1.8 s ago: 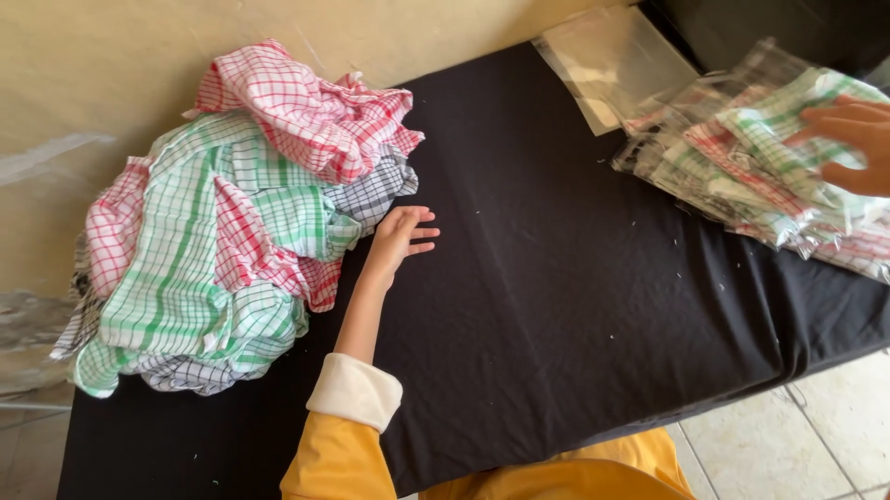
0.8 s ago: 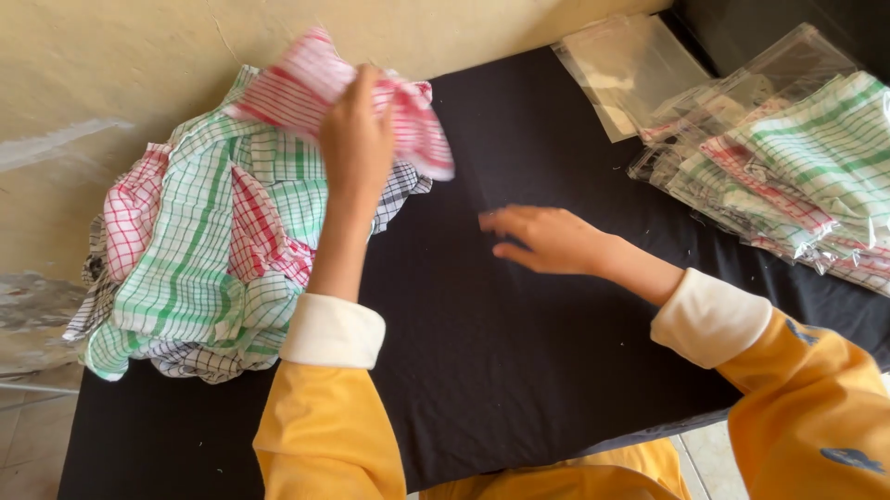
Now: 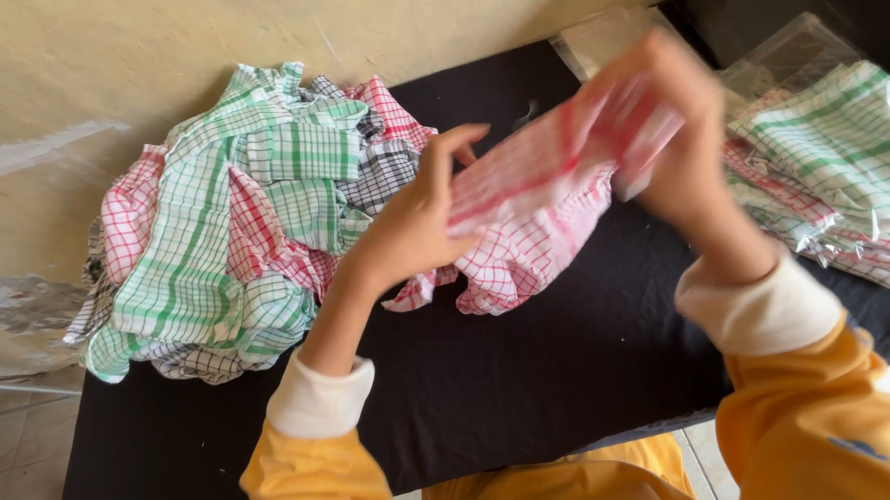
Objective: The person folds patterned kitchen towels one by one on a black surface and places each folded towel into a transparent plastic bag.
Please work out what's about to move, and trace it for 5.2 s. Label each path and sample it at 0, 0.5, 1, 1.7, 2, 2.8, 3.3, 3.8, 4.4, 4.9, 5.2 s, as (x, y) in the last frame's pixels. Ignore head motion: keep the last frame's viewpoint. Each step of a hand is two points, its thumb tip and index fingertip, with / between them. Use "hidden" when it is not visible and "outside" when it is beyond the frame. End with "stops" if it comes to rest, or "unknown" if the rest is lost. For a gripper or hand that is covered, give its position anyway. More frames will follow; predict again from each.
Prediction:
red checkered kitchen towel: (542, 201) (555, 191) (504, 219) (469, 208) (465, 209) (495, 252) (504, 277) stops
left hand: (484, 250)/(473, 138) (288, 231)/(291, 227) (194, 130)/(184, 122) (402, 247)/(388, 192) (438, 388)/(424, 341) (375, 435)/(378, 430) (516, 388)/(497, 321) (423, 331)/(395, 281) (398, 272)/(370, 243) (402, 208)/(393, 172) (383, 197)/(379, 162)

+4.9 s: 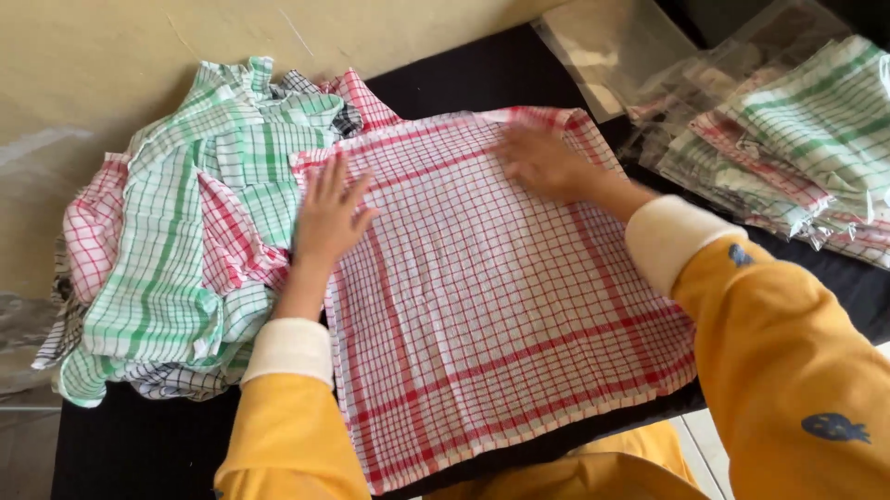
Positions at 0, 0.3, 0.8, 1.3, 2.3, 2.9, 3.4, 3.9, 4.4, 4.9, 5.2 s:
red checkered kitchen towel: (494, 285) (494, 285) (477, 280) (480, 276) (510, 317) (510, 327) (510, 327) (511, 316) (510, 311) (509, 311) (522, 354)
left hand: (386, 210)/(376, 174) (366, 200)/(360, 163) (367, 174)/(354, 138) (332, 175)/(322, 149) (361, 419)/(368, 407) (454, 290)/(427, 252) (380, 317)/(349, 279) outside/(390, 463) (354, 456)/(354, 460) (338, 455)/(336, 462) outside
right hand: (505, 178)/(491, 160) (560, 112)/(562, 80) (518, 115)/(514, 96) (564, 96)/(558, 87) (694, 310)/(673, 294) (473, 308)/(460, 257) (604, 227)/(610, 181) (703, 385)/(683, 340) (658, 410)/(644, 332) (710, 331)/(680, 328) (764, 360)/(734, 368)

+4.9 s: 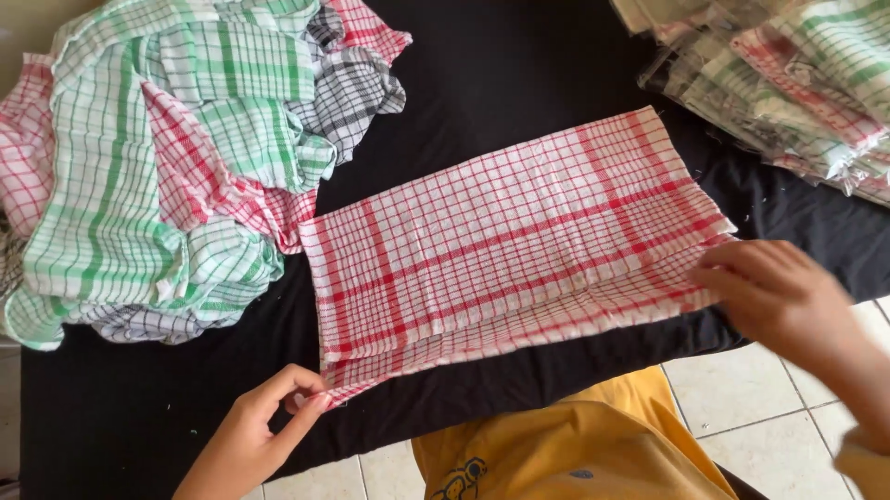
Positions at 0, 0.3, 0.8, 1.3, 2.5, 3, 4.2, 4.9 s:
red checkered kitchen towel: (515, 257) (525, 303) (512, 271) (514, 266) (511, 267) (518, 260) (576, 248) (580, 245)
left hand: (326, 404)/(325, 411) (331, 457)/(321, 462) (312, 279)/(318, 276) (319, 262)/(311, 257) (333, 319)/(320, 287) (349, 345)/(330, 353) (473, 326)/(452, 281) (458, 326)/(442, 293)
right hand: (725, 282)/(694, 278) (775, 312)/(742, 320) (669, 172)/(660, 182) (661, 178)/(673, 163) (632, 232)/(641, 162) (538, 355)/(506, 294) (558, 263)/(569, 195) (486, 358)/(501, 249)

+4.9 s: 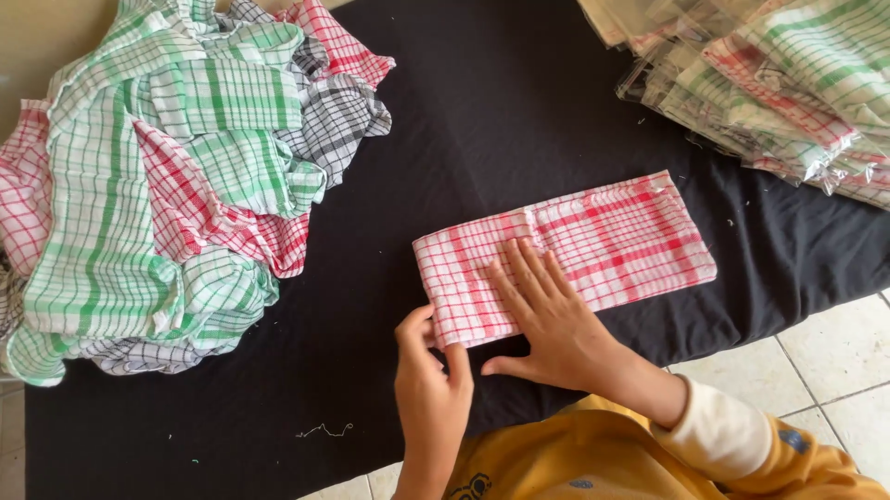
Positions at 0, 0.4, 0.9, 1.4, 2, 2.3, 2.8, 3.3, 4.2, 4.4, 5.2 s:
red checkered kitchen towel: (563, 258) (576, 264) (592, 263) (592, 267) (586, 272) (586, 272) (596, 274) (547, 230) stops
clear plastic bag: hidden hidden hidden hidden hidden hidden hidden outside outside outside (410, 141)
left hand: (448, 344)/(431, 312) (562, 365)/(567, 324) (582, 329)/(563, 267) (578, 341)/(564, 281) (553, 283)/(549, 228) (559, 290)/(541, 227) (549, 245)/(524, 236) (587, 245)/(553, 173) (589, 251)/(559, 181) (589, 240)/(554, 177) (363, 101)/(385, 61)
right hand: (478, 374)/(487, 266) (511, 317)/(512, 280) (572, 291)/(548, 266) (663, 296)/(684, 247) (554, 253)/(556, 200) (586, 263)/(600, 201) (584, 80)/(574, 44) (609, 46)/(600, 28) (576, 21)/(602, 21) outside (421, 160)/(418, 115)

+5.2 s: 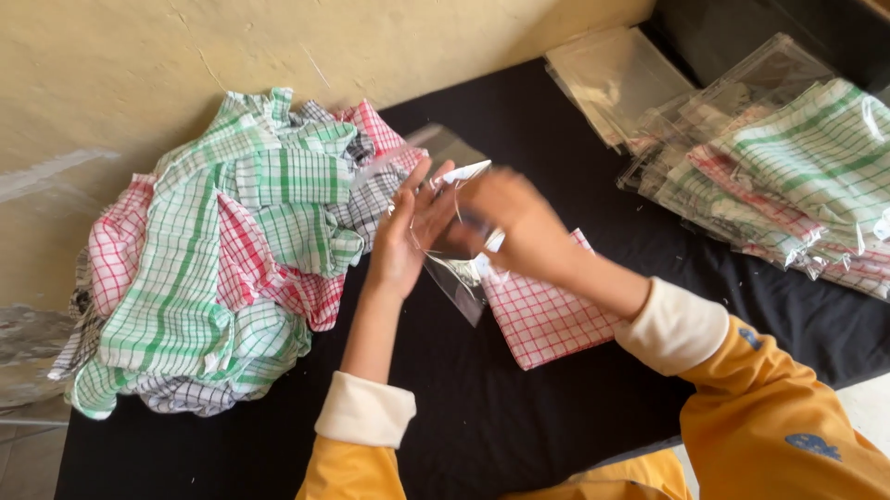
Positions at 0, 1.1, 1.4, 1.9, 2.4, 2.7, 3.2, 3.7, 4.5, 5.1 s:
red checkered kitchen towel: (549, 306) (549, 306) (549, 306) (549, 306) (558, 305) (565, 295) (586, 234) (548, 258) (553, 263) (551, 240)
clear plastic bag: (442, 222) (489, 299) (438, 212) (449, 219) (447, 351) (436, 361) (453, 359) stops
left hand: (407, 191)/(426, 160) (467, 256)/(504, 210) (422, 194)/(412, 201) (422, 204)/(439, 197) (438, 277)/(470, 286) (442, 310)/(456, 317) (460, 320)/(467, 322) (463, 309)/(473, 324) (482, 318)/(485, 289) (483, 324)/(490, 296)
right hand: (450, 238)/(450, 203) (479, 284)/(453, 274) (517, 180)/(454, 202) (494, 192)/(468, 206) (519, 292)/(510, 263) (532, 272)/(519, 257) (562, 212)/(541, 208) (520, 246)/(504, 238) (525, 245)/(514, 244) (523, 221)/(504, 224)

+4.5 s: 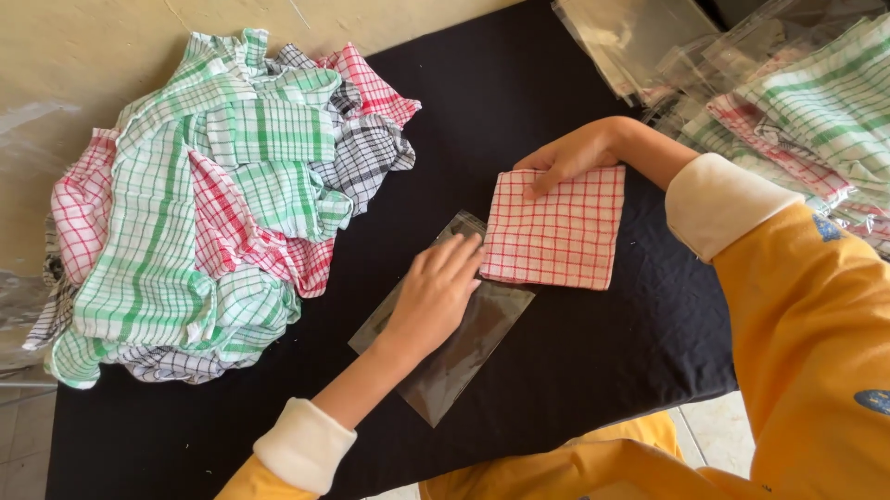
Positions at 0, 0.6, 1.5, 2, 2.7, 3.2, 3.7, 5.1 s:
red checkered kitchen towel: (553, 226) (553, 201) (548, 231) (537, 239) (543, 276) (514, 282) (507, 277) (529, 285)
clear plastic bag: (442, 319) (449, 322) (436, 324) (433, 323) (432, 328) (424, 331) (414, 324) (400, 297)
left hand: (477, 284)/(481, 253) (478, 290)/(486, 261) (471, 280)/(470, 280) (467, 280)/(466, 280) (477, 289)/(470, 291) (467, 290)/(454, 231) (456, 272)/(460, 230) (482, 242)/(467, 213)
right hand: (524, 207)/(512, 206) (522, 180)/(502, 184) (524, 201)/(504, 187) (549, 306)/(512, 247) (534, 267)/(506, 279) (510, 281)/(486, 282) (501, 329)/(469, 274) (489, 254)/(480, 233)

